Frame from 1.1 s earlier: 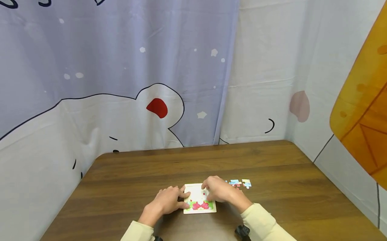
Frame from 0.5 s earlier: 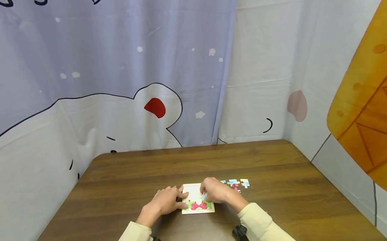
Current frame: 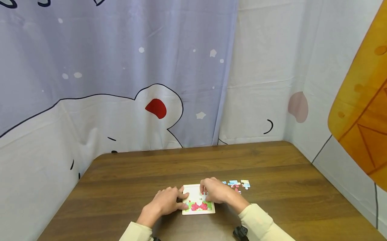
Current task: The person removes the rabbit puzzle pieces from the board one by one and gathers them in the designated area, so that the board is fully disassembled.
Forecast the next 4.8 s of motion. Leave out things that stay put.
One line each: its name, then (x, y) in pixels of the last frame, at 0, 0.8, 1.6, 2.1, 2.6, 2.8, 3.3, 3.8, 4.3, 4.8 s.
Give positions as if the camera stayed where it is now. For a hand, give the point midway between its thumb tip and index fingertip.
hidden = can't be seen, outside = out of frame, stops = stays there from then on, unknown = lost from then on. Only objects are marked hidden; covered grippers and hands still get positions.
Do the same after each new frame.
white and blue puzzle edge piece: (204, 198) (205, 197) (248, 184) (249, 192) stops
right hand: (204, 195) (205, 195) (244, 181) (247, 188) (246, 190) (246, 190) (245, 189) (226, 186) (194, 201) (189, 204)

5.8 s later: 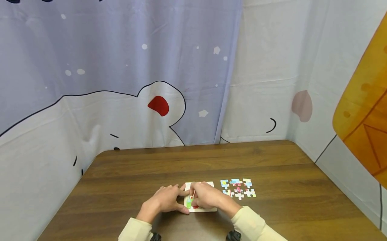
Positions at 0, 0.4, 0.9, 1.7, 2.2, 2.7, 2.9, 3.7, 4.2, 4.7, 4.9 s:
green, blue and pink puzzle corner piece: (190, 203) (190, 203) (192, 201) (222, 191) (228, 204) stops
right hand: (190, 199) (191, 199) (192, 195) (218, 186) (226, 197) (228, 200) (228, 200) (205, 197) (197, 203) stops

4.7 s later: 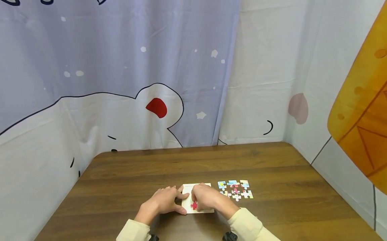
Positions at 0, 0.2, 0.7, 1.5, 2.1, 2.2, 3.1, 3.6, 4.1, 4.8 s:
pink-red puzzle edge piece: (195, 206) (195, 206) (195, 205) (198, 201) (198, 199) (198, 198) (220, 192) (242, 201) (241, 206) (241, 206)
right hand: (197, 206) (196, 205) (196, 203) (198, 199) (197, 197) (197, 195) (217, 190) (238, 197) (238, 203) (237, 203)

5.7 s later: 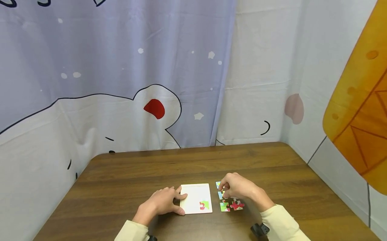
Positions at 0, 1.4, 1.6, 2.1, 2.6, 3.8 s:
green and pink puzzle corner piece: (204, 205) (203, 204) (203, 203) (203, 202) (208, 196) hidden
right hand: (220, 193) (202, 203) (202, 203) (201, 202) (208, 192) unknown

